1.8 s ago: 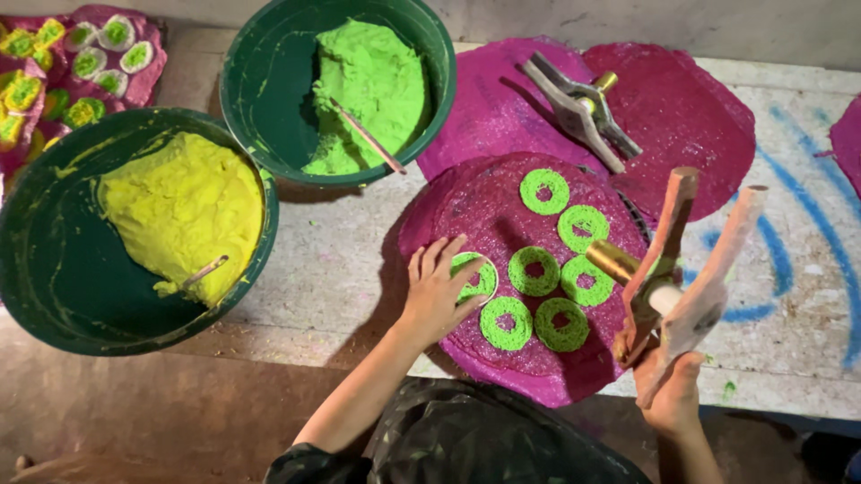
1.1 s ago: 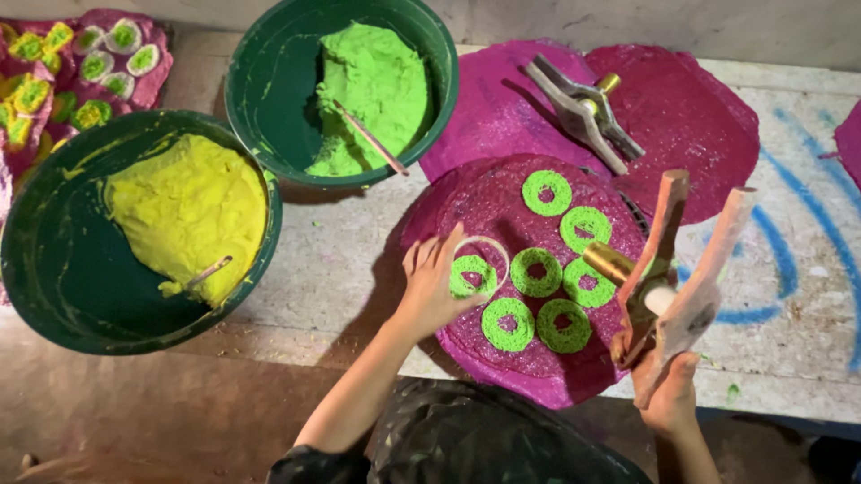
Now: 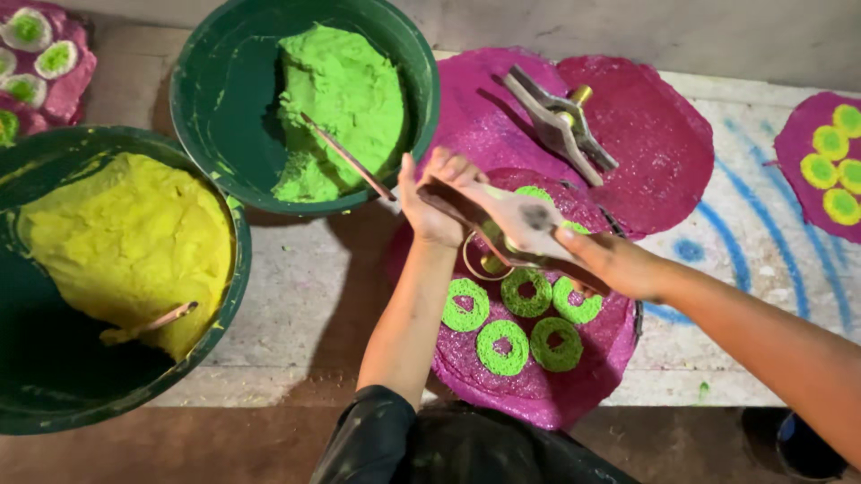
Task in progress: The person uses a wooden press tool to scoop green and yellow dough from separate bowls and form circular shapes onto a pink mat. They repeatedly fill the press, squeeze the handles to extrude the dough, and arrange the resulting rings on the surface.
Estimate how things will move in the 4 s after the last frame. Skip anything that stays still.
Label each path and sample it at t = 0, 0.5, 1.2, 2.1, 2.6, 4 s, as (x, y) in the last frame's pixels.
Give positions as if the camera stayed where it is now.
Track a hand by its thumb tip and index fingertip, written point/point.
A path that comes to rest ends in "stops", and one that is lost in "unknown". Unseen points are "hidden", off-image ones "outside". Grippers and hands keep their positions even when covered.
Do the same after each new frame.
wooden dough press with brass nozzle (green dough): (518, 226) (514, 224) (524, 226) (675, 278) (695, 297) (635, 182)
thin metal ring mold: (488, 255) (488, 255) (488, 255) (494, 261) (499, 257) (364, 320)
left hand: (404, 155)/(436, 169) (420, 171)/(438, 184) (446, 170)/(459, 183) (489, 295)/(499, 266) (505, 290)/(492, 220) (379, 307)/(343, 260)
right hand: (567, 232)/(569, 277) (551, 234)/(558, 261) (571, 246)/(576, 271) (744, 350)/(657, 338) (762, 373)/(679, 358) (551, 156)/(583, 125)

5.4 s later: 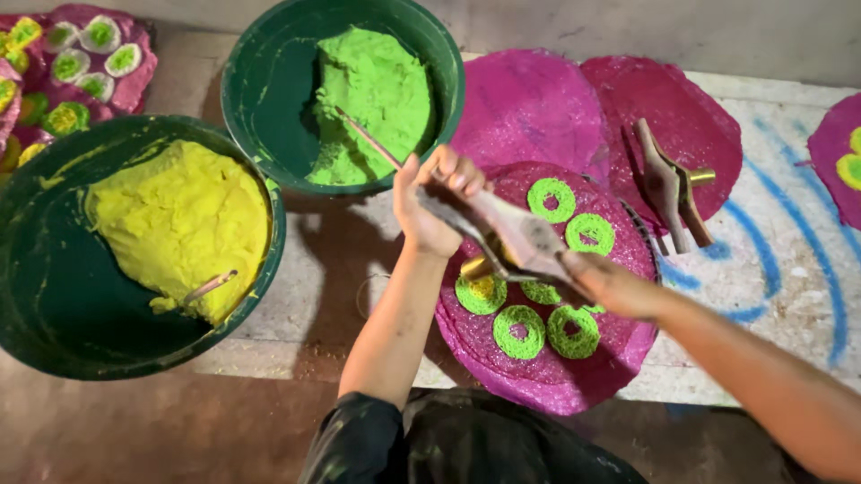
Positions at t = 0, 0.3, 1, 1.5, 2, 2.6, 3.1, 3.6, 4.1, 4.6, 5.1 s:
wooden dough press with brass nozzle (yellow dough): (511, 239) (540, 218) (569, 205) (576, 197) (604, 208) (617, 231) (581, 265) (585, 257) (585, 249) (554, 256) (327, 422)
left hand: (411, 162)/(441, 180) (459, 139)/(479, 156) (497, 103)/(515, 121) (514, 110)/(530, 127) (552, 110)/(568, 126) (569, 145)/(584, 160) (531, 182)/(540, 196) (528, 195)/(542, 212) (547, 239)/(547, 241) (536, 325)/(543, 284) (288, 431)/(316, 400)
right hand: (567, 255)/(554, 270) (588, 234)/(590, 260) (621, 220)/(618, 254) (616, 202)/(615, 209) (661, 227)/(656, 258) (668, 249)/(670, 254) (644, 292)/(636, 305) (645, 291)/(645, 293) (651, 298)/(643, 305) (636, 337)/(628, 307) outside/(291, 464)

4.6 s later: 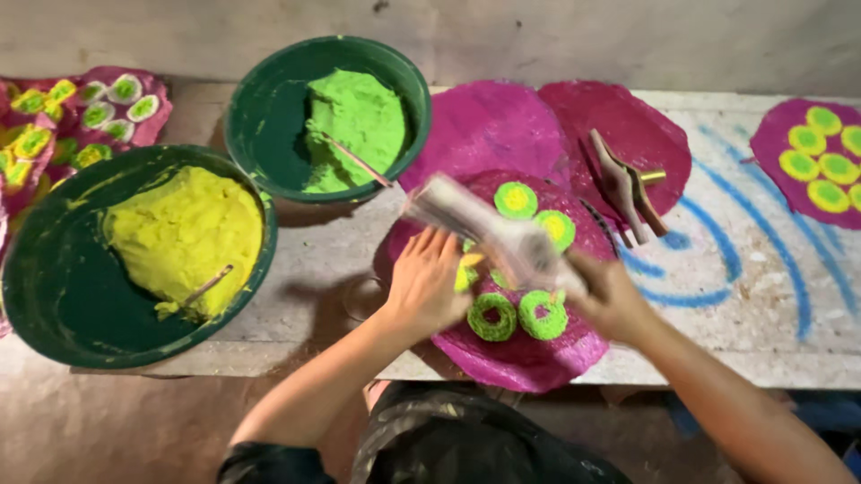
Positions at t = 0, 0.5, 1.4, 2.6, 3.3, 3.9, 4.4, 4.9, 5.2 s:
wooden dough press with brass nozzle (yellow dough): (504, 242) (218, 369) outside outside outside outside (2, 219) outside outside
metal spoon for yellow dough: (207, 286) (207, 286) (175, 258) (147, 238) (104, 216) (148, 281) (108, 191) (12, 196) (6, 227)
left hand: (464, 277)/(457, 232) (245, 364)/(273, 344) (36, 273)/(32, 267) (26, 267)/outside outside outside (35, 237)/outside (25, 233)/outside (12, 256)/outside
right hand: (559, 291)/(553, 268) (171, 364)/(230, 349) (174, 283)/(155, 259) (140, 264)/(147, 252) (118, 212)/(117, 212) (155, 293)/(165, 291) (101, 180)/(103, 184) (14, 195)/(24, 192) (31, 215)/(33, 213)

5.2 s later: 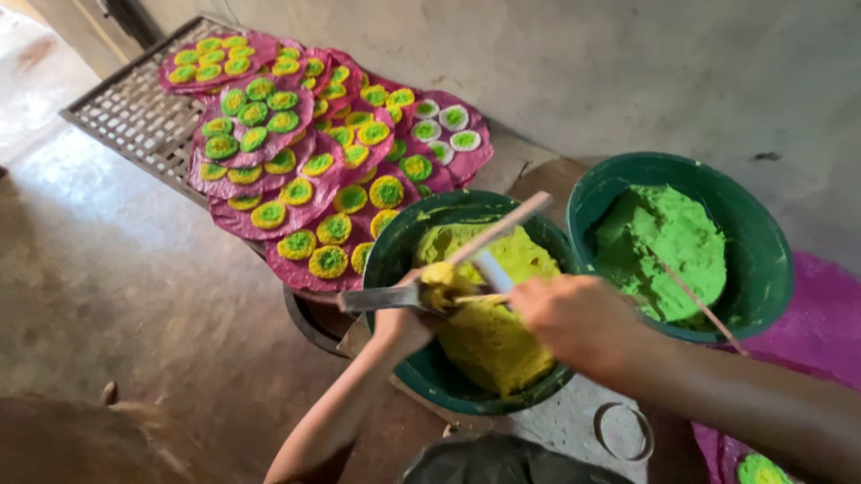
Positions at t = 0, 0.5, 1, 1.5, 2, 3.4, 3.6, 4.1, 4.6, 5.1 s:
wooden dough press with brass nozzle (yellow dough): (437, 280) (450, 286) (447, 272) (411, 257) (426, 250) (653, 467) outside outside outside outside
dark pink mat with green dough rings: (767, 457) (767, 457) (767, 457) (767, 457) (767, 457) (767, 457) (767, 457) outside outside outside
round tray stacked with pink mats: (733, 450) (733, 450) (733, 450) (733, 450) (733, 450) (733, 450) (733, 450) outside outside outside
metal spoon for yellow dough: (482, 298) (560, 301) (569, 278) (470, 276) (483, 296) (538, 333) stops
left hand: (442, 307)/(439, 271) (463, 313)/(462, 277) (472, 297)/(464, 257) (436, 261)/(418, 235) (439, 269)/(426, 231) outside/(635, 474) outside/(738, 479) outside/(697, 460) (791, 408)/(819, 402) (849, 429)/outside
right hand: (536, 315)/(527, 307) (493, 311)/(496, 305) (493, 295)/(495, 290) (494, 305)/(474, 266) (499, 315)/(490, 286) outside/(836, 482) outside outside outside outside

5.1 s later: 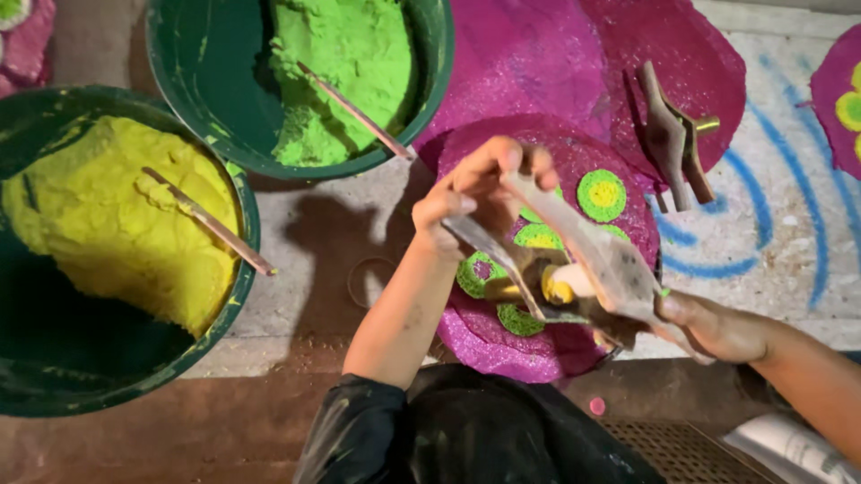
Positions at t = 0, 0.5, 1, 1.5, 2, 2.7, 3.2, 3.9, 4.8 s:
wooden dough press with brass nozzle (yellow dough): (579, 269) (539, 244) (528, 251) (584, 296) (591, 294) (650, 293) (728, 263) (531, 289) (349, 294)
left hand: (464, 208)/(505, 174) (425, 155)/(458, 155) (410, 154)/(464, 168) (491, 201)/(535, 210) (524, 203)/(557, 220) (598, 189)/(614, 198) (677, 142)/(710, 154) (425, 226)/(473, 209) (350, 218)/(316, 196)
right hand: (660, 301)/(601, 308) (598, 274)/(587, 306) (582, 294)/(555, 299) (648, 346)/(624, 376) (645, 338)/(619, 347) (700, 340)/(669, 366) (785, 316)/(721, 333) (652, 391)/(627, 322) (637, 281)/(658, 267)

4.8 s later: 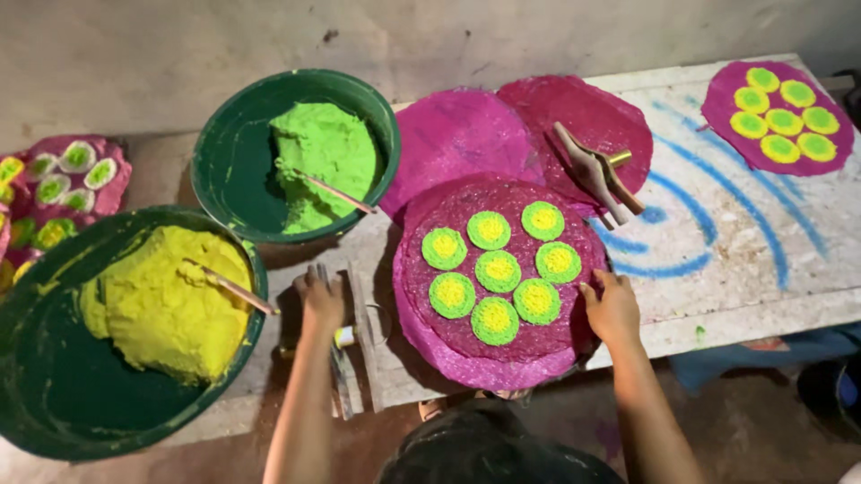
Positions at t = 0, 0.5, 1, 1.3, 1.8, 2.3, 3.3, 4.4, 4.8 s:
wooden dough press with brass nozzle (yellow dough): (343, 339) (328, 335) (328, 335) (328, 335) (328, 335) (328, 335) (365, 316) (584, 217) (593, 221)
dark pink mat with green dough rings: (498, 270) (501, 272) (519, 261) (648, 260) (758, 206) (763, 192) stops
left hand: (337, 271)/(311, 260) (422, 262)/(416, 252) (482, 213)/(472, 212) (645, 191)/(632, 189) (751, 150)/(746, 150) (619, 223)/(618, 202) (407, 350)/(336, 335) (431, 278)/(422, 276) (427, 272)/(410, 252)
right hand: (583, 285)/(596, 271) (587, 278)/(595, 275) (631, 261)/(633, 235) (819, 256)/(825, 227) outside (782, 192)/(792, 170) (458, 363)/(434, 313) (577, 304)/(574, 247) (577, 303)/(571, 268)

